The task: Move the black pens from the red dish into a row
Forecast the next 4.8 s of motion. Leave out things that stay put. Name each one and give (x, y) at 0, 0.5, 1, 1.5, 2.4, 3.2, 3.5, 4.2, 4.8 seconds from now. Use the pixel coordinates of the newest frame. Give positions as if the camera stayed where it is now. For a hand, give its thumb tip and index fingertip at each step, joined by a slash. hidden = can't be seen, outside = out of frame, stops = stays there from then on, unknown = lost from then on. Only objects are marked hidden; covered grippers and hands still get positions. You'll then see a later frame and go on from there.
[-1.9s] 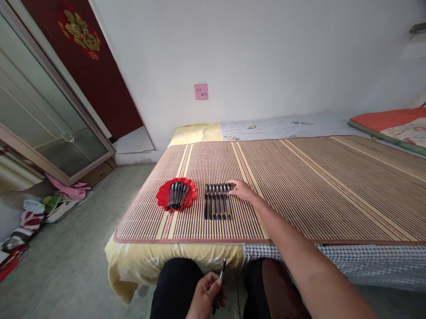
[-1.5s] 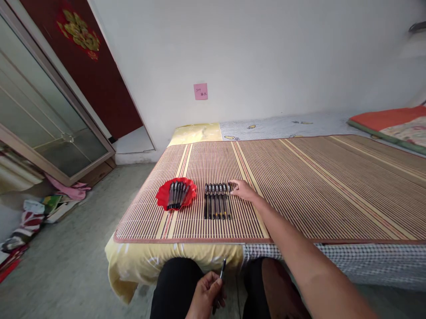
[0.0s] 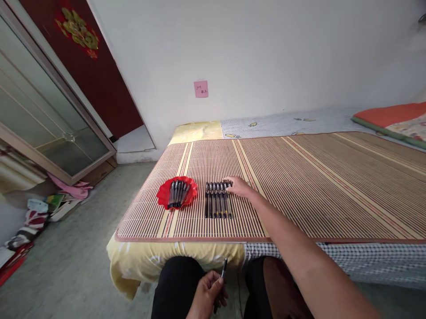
black pen: (223, 272) (223, 272) (223, 273) (223, 273) (223, 274) (221, 276) (221, 278) (220, 281) (221, 283)
left hand: (223, 276)/(221, 286) (223, 275)/(221, 286) (223, 275)/(221, 286) (223, 276)/(221, 287) (224, 277)/(223, 282) (224, 282)/(217, 282) stops
right hand: (227, 189)/(222, 179) (226, 189)/(221, 178) (226, 189)/(221, 179) (231, 188)/(228, 179) (237, 223)/(234, 221) (221, 263)/(223, 268) (222, 265)/(223, 269) (222, 265)/(218, 265) (222, 266)/(221, 268)

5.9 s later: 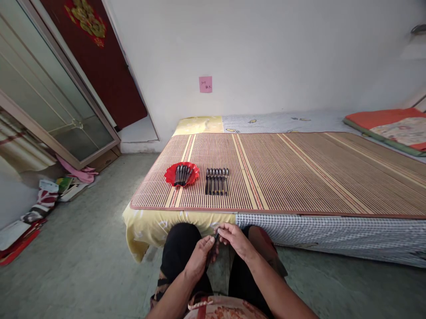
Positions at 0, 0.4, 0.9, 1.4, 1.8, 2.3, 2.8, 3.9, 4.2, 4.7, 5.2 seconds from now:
black pen: (215, 242) (216, 242) (220, 247) (212, 244) (214, 245) (209, 240) (215, 242) (238, 178) (232, 182) (231, 188) (230, 188)
thin pen refill: hidden hidden (247, 214) (226, 235) (223, 241) (221, 237) (222, 261) (234, 187) (232, 188) hidden hidden
left hand: (216, 237)/(217, 247) (217, 237)/(217, 247) (221, 242)/(219, 253) (223, 248)/(220, 251) (222, 246)/(221, 251) (221, 245)/(217, 246) (221, 243)/(221, 250) (215, 234)/(223, 242) stops
right hand: (217, 229)/(215, 232) (216, 229)/(217, 229) (252, 203)/(251, 203) (223, 227)/(224, 229) (225, 231)/(222, 231) (223, 231)/(220, 232) (215, 235)/(217, 238) (233, 177)/(237, 179) (231, 178)/(232, 178) (228, 195)/(231, 184) (231, 196)/(228, 188)

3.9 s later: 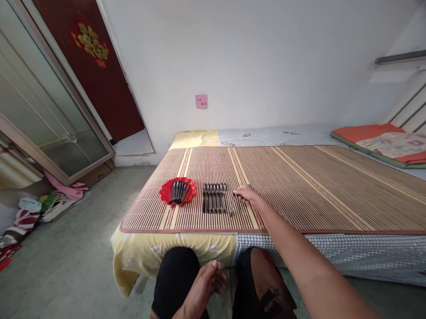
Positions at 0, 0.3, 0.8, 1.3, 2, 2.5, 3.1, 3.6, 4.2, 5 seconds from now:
black pen: (236, 194) (230, 198) (230, 205) stops
left hand: (215, 260)/(224, 269) (215, 259)/(224, 269) (216, 260)/(224, 271) (217, 261)/(224, 271) (217, 261)/(224, 273) (217, 262)/(224, 273) (218, 262)/(224, 273) (218, 262)/(224, 273) (219, 262)/(224, 273) (213, 260)/(210, 279)
right hand: (232, 193)/(236, 194) (229, 194)/(230, 194) (227, 212)/(230, 201) (230, 214)/(227, 205) (230, 213)/(226, 204) (233, 215)/(227, 204) (234, 214)/(228, 205) (234, 215)/(229, 206) (230, 215)/(226, 208) (222, 309)/(215, 303)

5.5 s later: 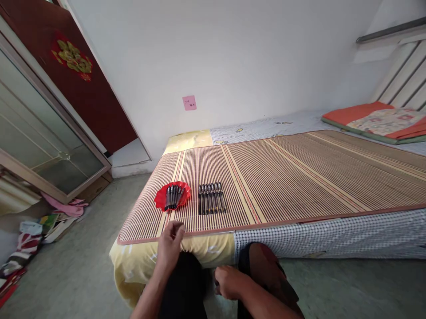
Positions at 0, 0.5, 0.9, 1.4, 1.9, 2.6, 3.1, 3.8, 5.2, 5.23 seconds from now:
black pen: (180, 197) (180, 197) (180, 193) (199, 228) (206, 248) (212, 257) (216, 261) (225, 265) stops
black pen cap: hidden hidden hidden (202, 211) (210, 233) (219, 235) (234, 213) (228, 184) stops
left hand: (184, 225)/(183, 227) (176, 196)/(174, 195) (180, 198)/(178, 197) (200, 223)/(197, 225) (208, 254)/(203, 251) (213, 258)/(213, 259) (216, 263)/(217, 266) (222, 265)/(223, 270) stops
right hand: (219, 294)/(218, 288) (217, 287)/(216, 282) (217, 286)/(216, 284) (209, 279)/(211, 286) (210, 243)/(207, 250) (217, 237)/(215, 239) (233, 214)/(232, 214) (228, 184)/(227, 183) (226, 187)/(224, 183) (226, 188)/(224, 182)

